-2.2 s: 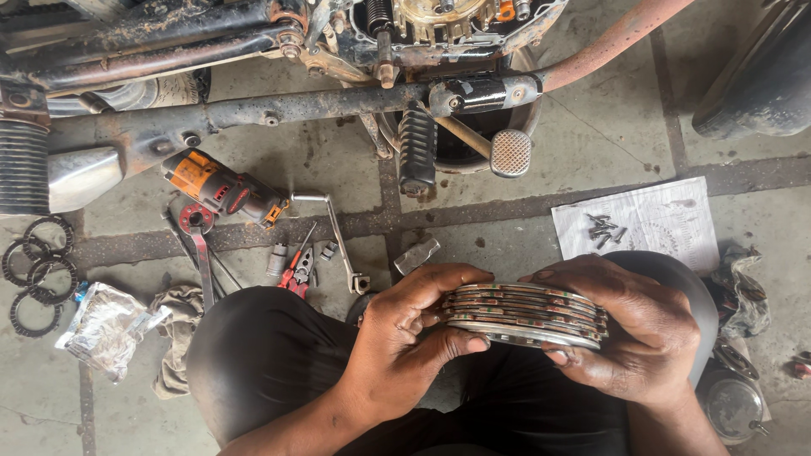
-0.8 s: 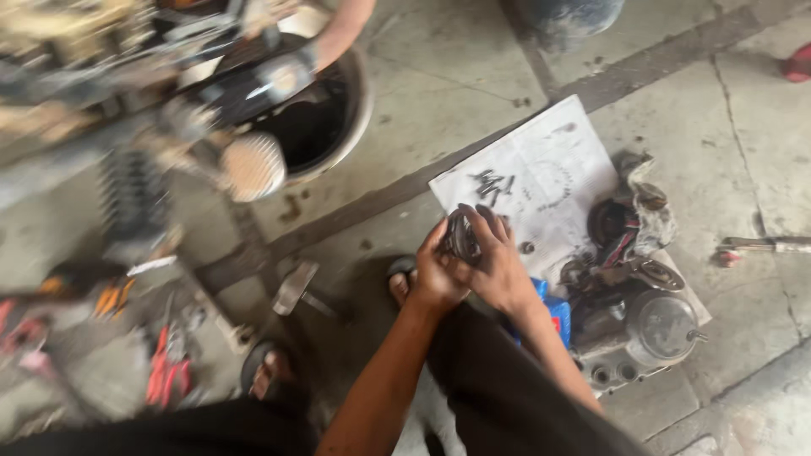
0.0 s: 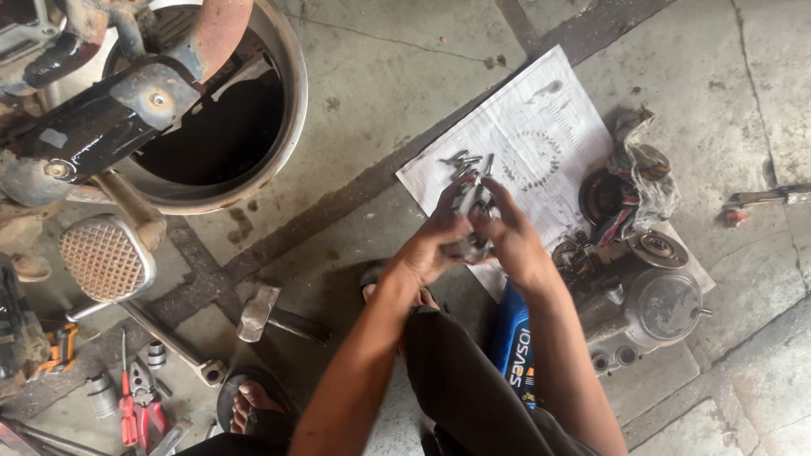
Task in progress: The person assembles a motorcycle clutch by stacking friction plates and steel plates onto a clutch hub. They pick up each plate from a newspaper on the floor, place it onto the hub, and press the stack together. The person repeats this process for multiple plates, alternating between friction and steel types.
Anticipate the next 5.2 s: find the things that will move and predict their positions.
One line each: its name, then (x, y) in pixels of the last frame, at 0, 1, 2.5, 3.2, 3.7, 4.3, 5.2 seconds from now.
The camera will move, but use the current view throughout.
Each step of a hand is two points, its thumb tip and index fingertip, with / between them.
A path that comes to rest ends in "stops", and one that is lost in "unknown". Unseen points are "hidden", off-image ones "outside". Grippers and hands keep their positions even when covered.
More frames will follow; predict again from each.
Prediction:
toothed metal clutch hub: (473, 215) (450, 228) (451, 228) (616, 215) (520, 239) (429, 254) (415, 257)
round clutch pressure plate with posts: (463, 215) (441, 233) (444, 232) (554, 184) (538, 167) stops
brown friction plate ring: hidden hidden hidden (548, 181) (539, 162) (535, 169) (581, 183)
left hand: (462, 222)/(468, 178) (418, 204)/(451, 201) (416, 209)/(452, 197) (563, 162)/(548, 165) (490, 186)/(540, 192) (380, 220)/(437, 210) (367, 224)/(423, 212)
right hand: (480, 215)/(487, 181) (439, 264)/(444, 192) (441, 258)/(440, 189) (661, 215)/(620, 181) (566, 226)/(545, 216) (517, 199)/(531, 186) (572, 169)/(574, 165)

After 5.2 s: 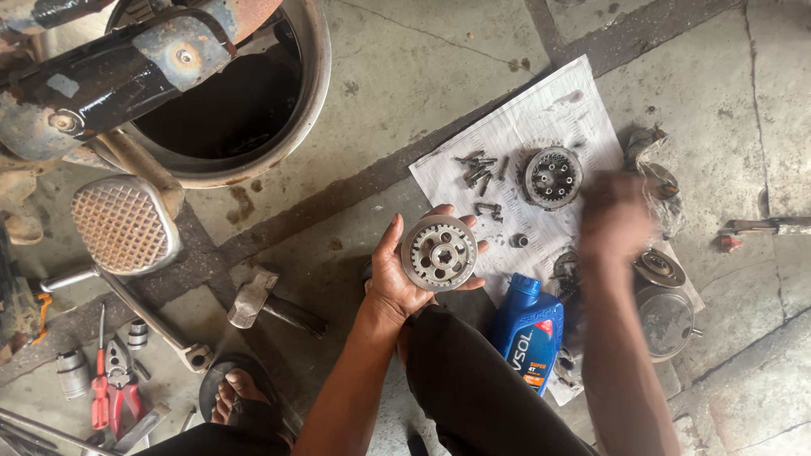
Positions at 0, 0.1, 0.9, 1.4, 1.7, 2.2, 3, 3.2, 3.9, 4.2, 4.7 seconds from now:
toothed metal clutch hub: (438, 253) (437, 252) (463, 260) (473, 262) (476, 263) (470, 259) (440, 251) (439, 251) (432, 261) (434, 261) (443, 273)
brown friction plate ring: (617, 194) (659, 166) (440, 266) (448, 267) (450, 268) (450, 262) (424, 256) (422, 256) (415, 266) (416, 266) (422, 275)
steel clutch plate ring: (553, 177) (553, 177) (553, 177) (553, 177) (553, 177) (553, 177) (544, 175) (550, 171) (497, 247) (496, 242) (466, 309)
left hand: (392, 215)/(450, 208) (389, 214)/(448, 204) (369, 210)/(465, 201) (367, 208)/(477, 190) (365, 209)/(482, 188) (363, 206)/(462, 199) (336, 212)/(436, 183) (336, 212)/(437, 183) (334, 218)/(431, 196) (337, 221)/(436, 198) (343, 225)/(444, 206)
right hand: (605, 179)/(607, 175) (690, 201)/(679, 197) (482, 309)/(477, 316) (486, 311)/(485, 325) (489, 315)/(487, 325) (520, 296)/(529, 303) (519, 195)/(530, 193) (552, 180)/(561, 187) (538, 244)/(531, 235) (541, 250)/(535, 240) (478, 325)/(473, 328)

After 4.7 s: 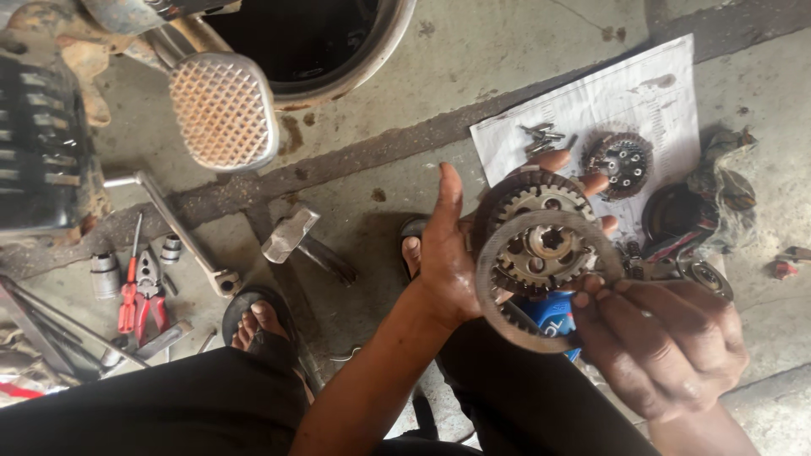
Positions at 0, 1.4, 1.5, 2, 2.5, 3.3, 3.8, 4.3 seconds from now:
toothed metal clutch hub: (542, 237) (548, 243) (550, 246) (556, 251) (561, 251) stops
brown friction plate ring: (533, 233) (533, 239) (534, 242) (540, 246) (546, 245) stops
steel clutch plate ring: (550, 281) (603, 232) (598, 236) (567, 249) (560, 242) (554, 249) (561, 242) (553, 239)
left hand: (438, 165)/(558, 164) (439, 167)/(567, 166) (439, 169)/(567, 170) (445, 174)/(570, 181) (459, 177)/(579, 181) (453, 172)/(573, 172) (451, 173)/(567, 181) (448, 170)/(563, 180)
right hand: (579, 300)/(576, 301) (667, 274)/(655, 274) (670, 278)/(653, 280) (640, 251)/(649, 210) (554, 301)/(611, 174) (534, 321)/(583, 185) (529, 307)/(609, 191) (556, 283)/(631, 191)

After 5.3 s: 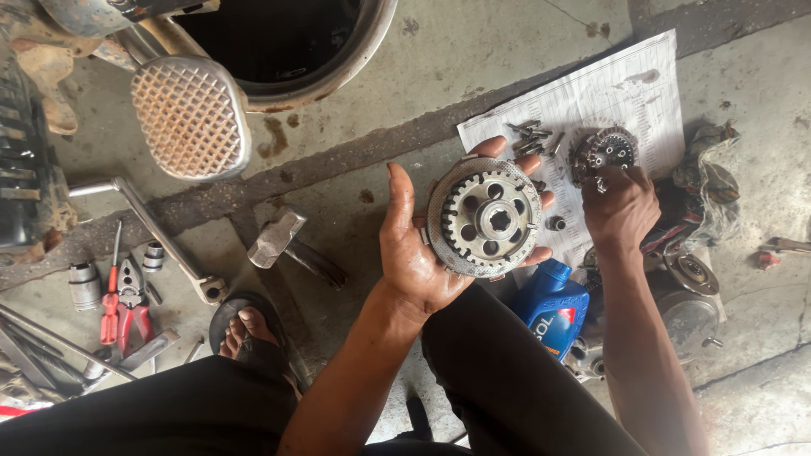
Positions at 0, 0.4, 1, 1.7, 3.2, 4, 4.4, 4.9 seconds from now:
toothed metal clutch hub: (492, 219) (490, 219) (496, 224) (490, 220) (519, 219) (523, 217) (494, 215) (504, 219)
brown friction plate ring: (604, 157) (602, 157) (605, 157) (636, 152) (504, 219) (510, 215) (485, 215) (496, 220)
left hand: (387, 166)/(500, 143) (387, 166)/(501, 144) (393, 169)/(506, 149) (388, 168)/(499, 149) (394, 159)/(519, 153) (395, 160)/(528, 143) (379, 160)/(501, 141) (388, 162)/(512, 139)
right hand: (593, 179)/(599, 171) (594, 176)/(605, 175) (588, 169)/(601, 167) (650, 153)/(653, 158) (525, 285)/(513, 289) (534, 294)/(536, 291) (594, 180)/(602, 173) (586, 173)/(586, 176)

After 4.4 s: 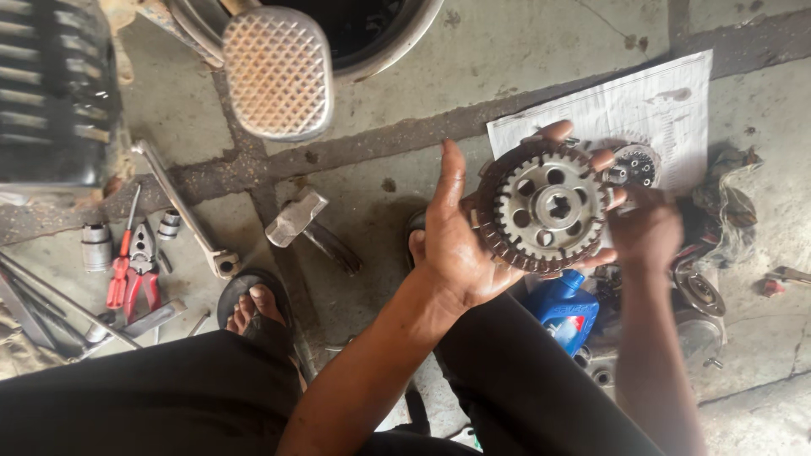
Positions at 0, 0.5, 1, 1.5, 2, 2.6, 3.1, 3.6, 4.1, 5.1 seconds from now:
toothed metal clutch hub: (550, 208) (559, 213) (559, 215) (558, 224) (570, 246) (567, 242) (569, 248) (573, 246) (573, 243) (543, 222)
brown friction plate ring: (539, 208) (549, 214) (549, 214) (551, 223) (558, 236) (555, 236) (558, 242) (562, 242) (560, 239) (534, 219)
steel clutch plate ring: (631, 168) (635, 171) (671, 164) (665, 233) (588, 248) (571, 241) (572, 248) (576, 245) (568, 239) (538, 218)
left hand: (439, 141)/(564, 134) (451, 144)/(574, 134) (450, 144)/(570, 146) (453, 144)/(588, 142) (449, 154)/(598, 157) (454, 159)/(583, 159) (462, 162)/(588, 164) (461, 162)/(588, 167) (455, 159)/(582, 171) (438, 153)/(560, 144)
right hand: (626, 189)/(635, 183) (618, 182)/(616, 185) (701, 169)/(720, 178) (756, 257)/(747, 250) (653, 267)/(669, 236) (537, 311)/(635, 185) (538, 317)/(615, 187) (535, 316)/(642, 187) (531, 313)/(633, 179) (610, 187)/(628, 173)

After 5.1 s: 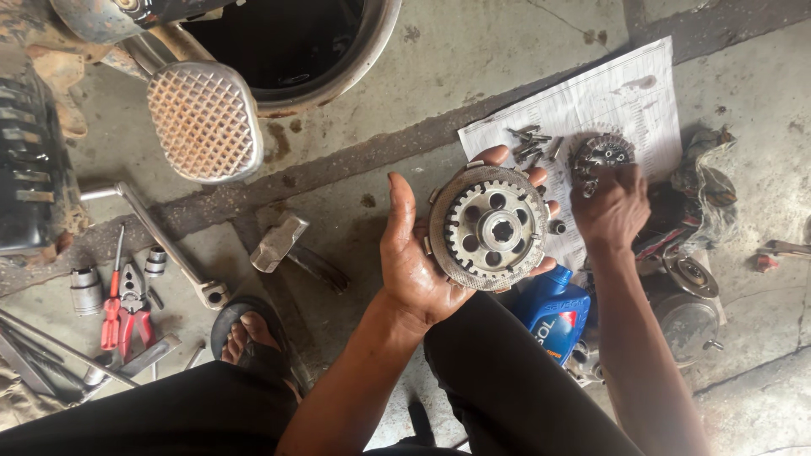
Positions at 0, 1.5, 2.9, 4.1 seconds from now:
toothed metal clutch hub: (495, 231) (496, 232) (483, 235) (479, 233)
brown friction plate ring: (487, 228) (487, 231) (477, 234) (470, 232)
brown friction plate ring: (602, 162) (597, 162) (564, 254) (549, 242)
left hand: (386, 174)/(504, 152) (387, 176)/(503, 159) (377, 174)/(499, 156) (374, 181)/(483, 166)
right hand: (579, 182)/(595, 167) (577, 168)/(584, 176) (647, 253)/(635, 261) (564, 279)/(571, 233)

